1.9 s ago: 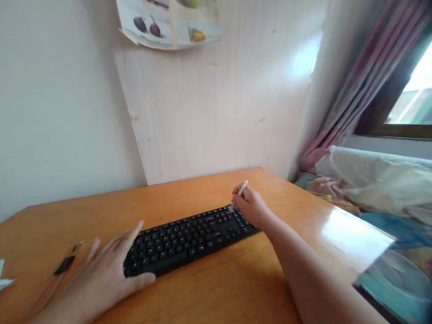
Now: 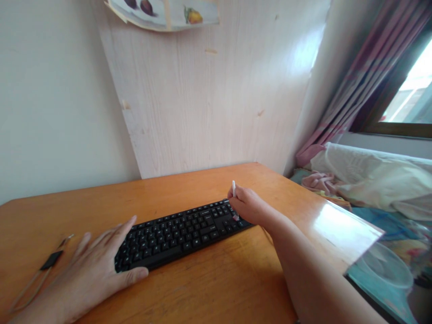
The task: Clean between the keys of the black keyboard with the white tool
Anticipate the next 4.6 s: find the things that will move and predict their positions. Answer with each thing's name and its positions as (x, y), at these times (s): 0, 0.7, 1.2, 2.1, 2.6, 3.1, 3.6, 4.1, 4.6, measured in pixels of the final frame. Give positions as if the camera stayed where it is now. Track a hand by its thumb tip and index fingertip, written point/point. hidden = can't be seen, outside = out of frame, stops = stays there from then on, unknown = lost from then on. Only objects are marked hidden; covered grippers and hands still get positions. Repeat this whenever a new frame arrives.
small white brush with pink bristles: (235, 200) (235, 202) (233, 193) (239, 196) (241, 200) (237, 192) (242, 190) (245, 203) (246, 187)
right hand: (234, 200)/(233, 204) (233, 200)/(231, 202) (230, 193)/(231, 195) (238, 198)/(238, 203) (238, 197)/(239, 203) (234, 192)/(234, 194) (241, 192)/(240, 196) (241, 199)/(241, 206) (242, 188)/(241, 192)

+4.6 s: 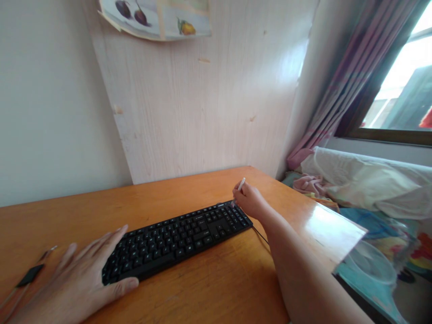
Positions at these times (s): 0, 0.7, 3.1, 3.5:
small white brush with pink bristles: (239, 191) (239, 192) (240, 198) (239, 200)

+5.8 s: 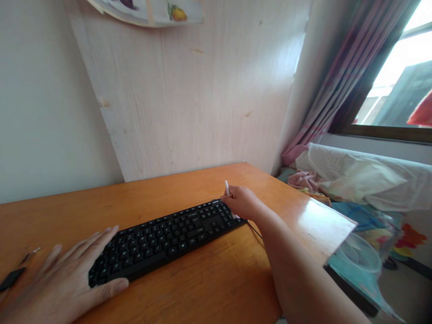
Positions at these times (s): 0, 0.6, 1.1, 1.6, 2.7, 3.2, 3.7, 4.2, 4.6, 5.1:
small white brush with pink bristles: (229, 199) (220, 196) (218, 195) (224, 202) (220, 194) (220, 200) (215, 198) (216, 204) (217, 216) (213, 201)
right hand: (225, 198)/(228, 203) (212, 196)/(216, 200) (213, 196)/(215, 204) (222, 201)/(227, 209) (213, 195)/(215, 204) (217, 200)/(221, 208) (209, 201)/(209, 207) (214, 206)/(214, 212) (214, 214)/(214, 220) (209, 202)/(210, 209)

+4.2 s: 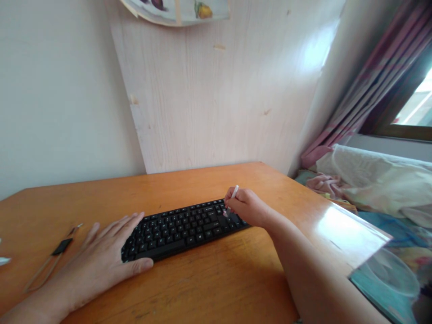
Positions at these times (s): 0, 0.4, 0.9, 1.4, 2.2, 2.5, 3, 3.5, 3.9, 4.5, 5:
small white brush with pink bristles: (232, 200) (233, 212) (229, 197) (225, 201) (227, 204) (226, 206) (226, 198) (195, 227) (190, 227) (194, 219) (192, 224)
left hand: (151, 256)/(142, 216) (152, 256)/(142, 216) (151, 257)/(141, 216) (147, 257)/(142, 216) (150, 259)/(143, 215) (152, 261)/(144, 215) (154, 251)/(145, 212) (171, 247)/(185, 240) (173, 244)/(167, 269) (163, 238)/(160, 263) (178, 260)/(176, 228)
right hand: (230, 202)/(229, 208) (229, 210)/(229, 215) (224, 197)/(226, 204) (223, 204)/(220, 209) (222, 203)/(224, 208) (220, 202)/(224, 209) (220, 190)/(224, 200) (189, 222)/(191, 230) (185, 228)/(186, 233) (196, 213)/(194, 220) (191, 218)/(192, 226)

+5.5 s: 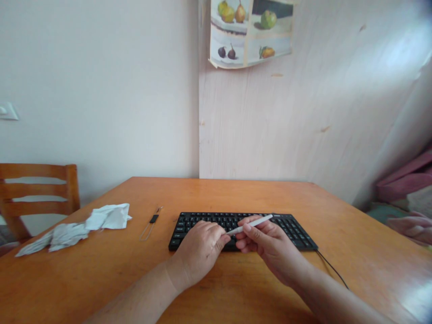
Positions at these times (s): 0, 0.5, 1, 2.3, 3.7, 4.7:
small white brush with pink bristles: (247, 226) (254, 217) (247, 226) (279, 203) (237, 204) (207, 203)
left hand: (229, 237)/(224, 246) (222, 229)/(216, 243) (234, 246)/(231, 228) (192, 204)/(191, 210) (168, 196)/(184, 203) (164, 196)/(183, 204)
right hand: (246, 226)/(242, 226) (255, 214)/(252, 220) (249, 221)/(246, 228) (272, 201)/(275, 205) (236, 205)/(239, 209) (205, 205)/(209, 209)

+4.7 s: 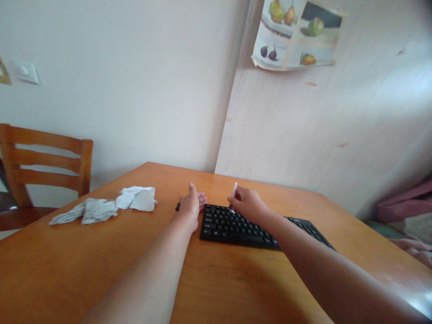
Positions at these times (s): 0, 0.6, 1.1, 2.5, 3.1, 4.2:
small white brush with pink bristles: (233, 197) (214, 195) (211, 192) (252, 184) (282, 200) (276, 207)
left hand: (191, 184)/(206, 195) (190, 184)/(205, 195) (192, 185)/(206, 195) (213, 189)/(214, 200) (208, 187)/(206, 198) (208, 190)/(207, 200)
right hand: (231, 199)/(234, 203) (213, 196)/(217, 200) (207, 194)/(211, 197) (248, 179)/(250, 185) (276, 201)/(278, 206) (274, 210)/(276, 215)

